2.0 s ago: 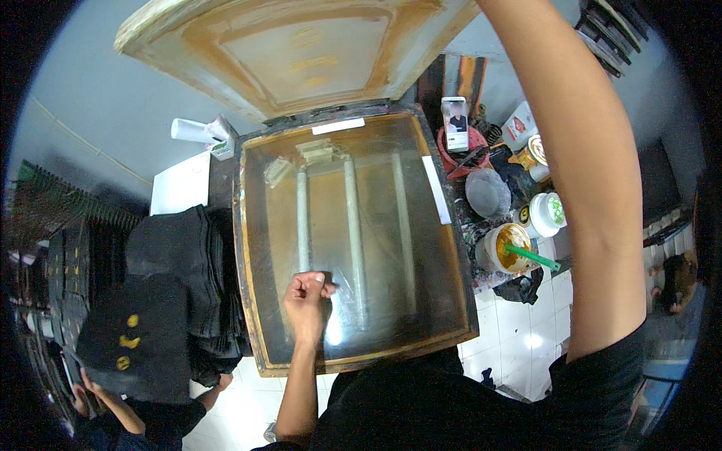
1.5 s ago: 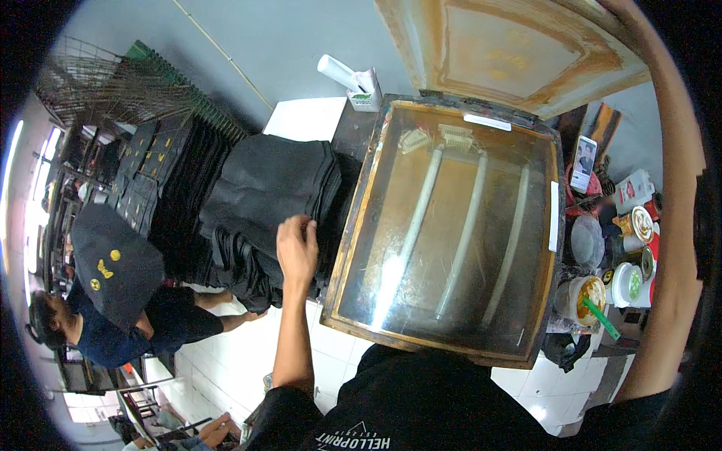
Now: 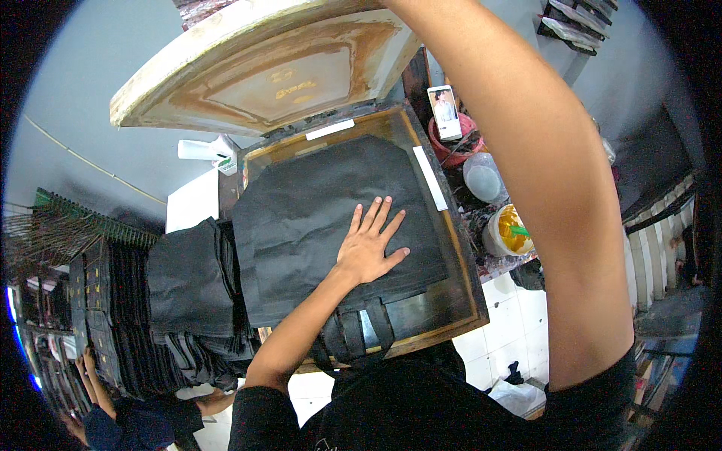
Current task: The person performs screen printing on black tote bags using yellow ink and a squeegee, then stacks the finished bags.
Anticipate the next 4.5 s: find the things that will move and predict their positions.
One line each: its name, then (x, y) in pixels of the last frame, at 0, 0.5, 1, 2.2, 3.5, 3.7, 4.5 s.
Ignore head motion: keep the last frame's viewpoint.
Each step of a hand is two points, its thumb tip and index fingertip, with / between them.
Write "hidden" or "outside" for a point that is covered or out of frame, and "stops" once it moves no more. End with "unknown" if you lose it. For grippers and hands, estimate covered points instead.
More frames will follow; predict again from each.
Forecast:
wooden screen printing frame: (282, 70) (290, 67) (290, 70) (327, 195) (338, 207) stops
squeegee: (201, 11) outside (205, 0) (296, 180) (316, 137) (320, 148) (339, 276)
black tote bag: (333, 231) (346, 218) (340, 225) (259, 254) stops
left hand: (407, 251)/(402, 211) (413, 198)/(397, 165) (402, 162)/(357, 131) (259, 288)/(282, 278) (320, 334)/(342, 321) (305, 278)/(311, 260) (327, 294)/(315, 274)
right hand: outside outside outside (332, 197)/(333, 166) (320, 143)/(320, 124) (327, 158)/(331, 140) (360, 273)/(359, 262)

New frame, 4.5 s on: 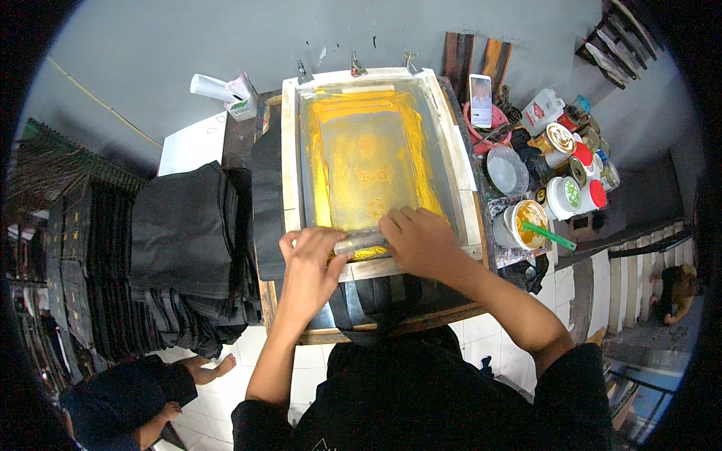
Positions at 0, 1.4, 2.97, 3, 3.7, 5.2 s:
wooden screen printing frame: (370, 169) (361, 13) (379, 21) (385, 26) (380, 166) (376, 167)
squeegee: (367, 240) outside outside outside (388, 192) (358, 138)
black tote bag: (267, 209) (214, 207) hidden hidden hidden hidden
black tote bag: hidden (393, 185) (384, 174) (386, 295) stops
left hand: (352, 258)/(341, 235) (147, 239)/(127, 246) (435, 105)/(404, 83) (432, 98)/(413, 84) (337, 281)/(342, 293) (343, 145)/(336, 130)
right hand: (389, 240)/(391, 228) outside outside outside (406, 201)/(401, 183) (374, 146)/(377, 129)

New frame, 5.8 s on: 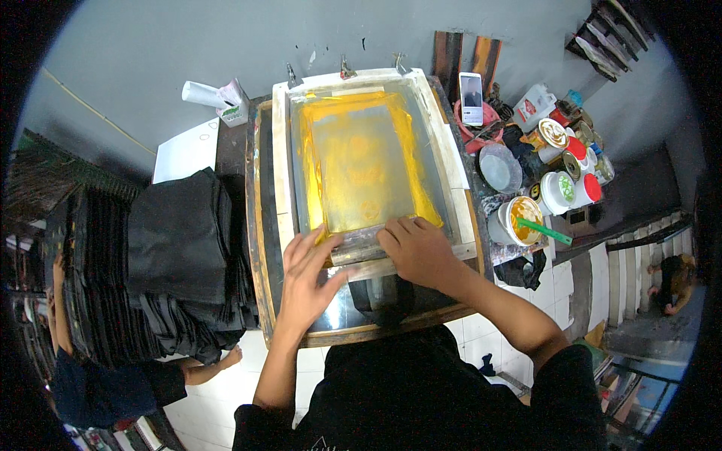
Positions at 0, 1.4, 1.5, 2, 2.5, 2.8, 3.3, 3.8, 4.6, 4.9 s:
wooden screen printing frame: (363, 169) (338, 18) (334, 18) (343, 15) (333, 19) (338, 20) (329, 20) (326, 18) (322, 18) (318, 17)
squeegee: (367, 242) hidden hidden hidden hidden hidden hidden outside outside outside
black tote bag: (381, 300) (237, 214) (190, 243) (128, 326) (128, 326) (128, 326) hidden hidden hidden hidden
black tote bag: (175, 233) (175, 233) (175, 233) (175, 233) (171, 236) (164, 238) (286, 216) (350, 193) (360, 188) (358, 190)
left hand: (351, 276)/(338, 240) (153, 275)/(143, 272) (122, 307)/(112, 307) (229, 247)/(206, 235) (220, 222)/(201, 223) (194, 233)/(190, 235) (359, 201)/(354, 195) (431, 162)/(420, 163) (416, 138)/(376, 101) (412, 130)/(367, 100)
right hand: (391, 249)/(391, 240) outside outside outside outside outside outside outside outside outside

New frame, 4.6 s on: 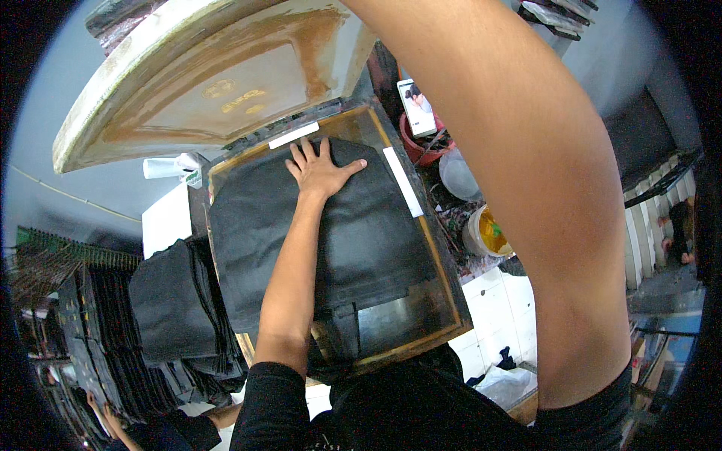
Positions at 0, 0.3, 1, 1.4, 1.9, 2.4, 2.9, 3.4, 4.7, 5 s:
wooden screen printing frame: (226, 85) (220, 87) (223, 88) (222, 90) (227, 86) (223, 87) (223, 86) (222, 96) (210, 108) (252, 239)
squeegee: (122, 20) (117, 22) (114, 28) (115, 31) (128, 21) (123, 25) (114, 29) hidden hidden (203, 169)
black tote bag: (319, 231) (319, 233) (315, 231) (313, 228) (318, 225) (317, 229) (318, 226) (319, 223) (316, 229) (228, 276)
left hand: (365, 168)/(319, 137) (359, 160)/(311, 138) (401, 204)/(373, 187) (404, 219)/(389, 214) (414, 200)/(394, 202) (365, 157)/(313, 136) unknown
right hand: outside outside outside outside outside outside outside outside (167, 4)/outside (245, 174)/(250, 135)

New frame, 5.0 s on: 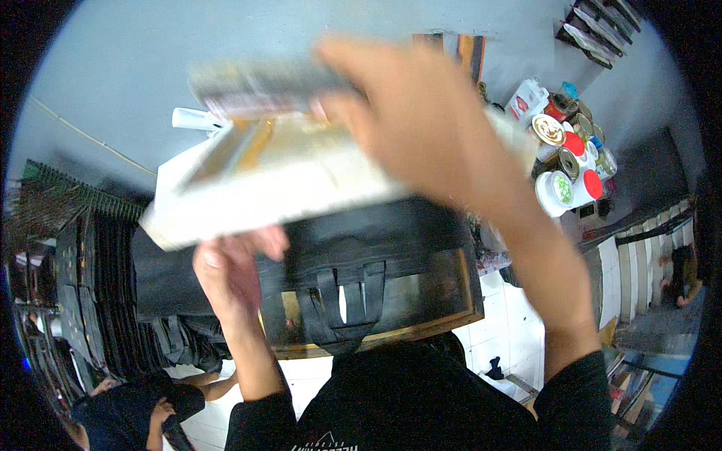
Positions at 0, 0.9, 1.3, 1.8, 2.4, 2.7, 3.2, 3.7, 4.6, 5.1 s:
wooden screen printing frame: (327, 163) (340, 185) (342, 185) (340, 186) (340, 186) (337, 186) (311, 65) (305, 28) (296, 31) (303, 28)
squeegee: (282, 90) (333, 164) (327, 110) (320, 152) (339, 263) (343, 267) outside outside outside outside
black tote bag: (350, 235) (350, 235) (350, 235) (350, 235) (350, 235) (350, 235) (341, 197) (213, 233) (69, 250) (69, 250)
black tote bag: (405, 271) (405, 271) (405, 271) (405, 271) (405, 271) (405, 271) (405, 271) (405, 271) (356, 190) (356, 188)
left hand: (210, 250)/(249, 224) (315, 311)/(329, 300) (311, 316)/(333, 304) (304, 162)/(295, 145) (331, 292)/(313, 259) (315, 302)/(267, 267) (276, 231)/(252, 233) (140, 285)/(130, 289) (414, 143)/(365, 109) (414, 123)/(363, 95)
right hand: (329, 103)/(338, 71) (353, 162)/(349, 149) (333, 114)/(329, 93) (342, 157)/(343, 141) (369, 266)/(367, 256) (371, 273)/(365, 261) outside outside outside outside

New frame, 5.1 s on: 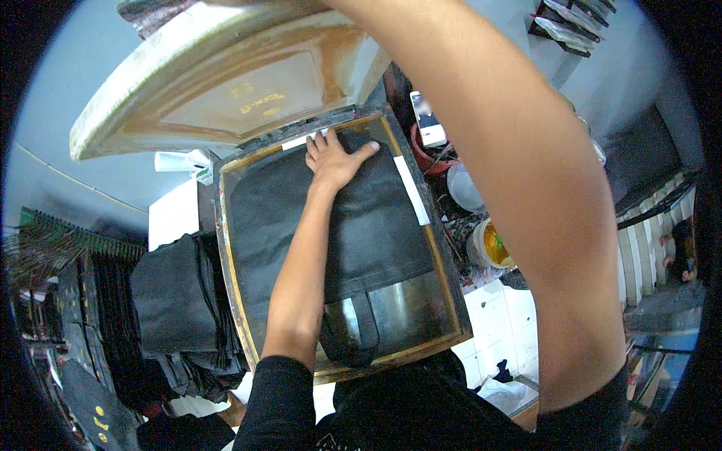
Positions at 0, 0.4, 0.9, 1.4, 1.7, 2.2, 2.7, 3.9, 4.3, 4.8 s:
wooden screen printing frame: (243, 85) (310, 222) (317, 224) (321, 223) (318, 224) (320, 218) stops
squeegee: (156, 15) (280, 276) (333, 310) (291, 180) (282, 155) (283, 199) (312, 309) (353, 306) stops
black tote bag: (329, 223) (343, 346) (343, 346) (343, 346) (343, 346) (343, 346) (343, 346) hidden hidden hidden
yellow ink tub with green spatula: (490, 244) (490, 244) (490, 244) (490, 244) (490, 244) (490, 244) (490, 244) (490, 244) (503, 244) (480, 288)
left hand: (376, 151)/(325, 129) (278, 335)/(290, 333) (315, 334)/(320, 348) (309, 340)/(319, 339) (304, 344)/(320, 340) (276, 209)/(268, 196) (306, 322)/(300, 303) (410, 328)/(406, 308) (448, 317)/(444, 287) (463, 334)/(435, 241)
right hand: outside (318, 277)/(309, 256) (369, 301)/(361, 287) (305, 175)/(302, 160) (293, 156)/(291, 138) (309, 198)/(308, 181) (345, 301)/(345, 292) (500, 265)/(496, 265) (508, 269)/(509, 271) (506, 308)/(501, 297)

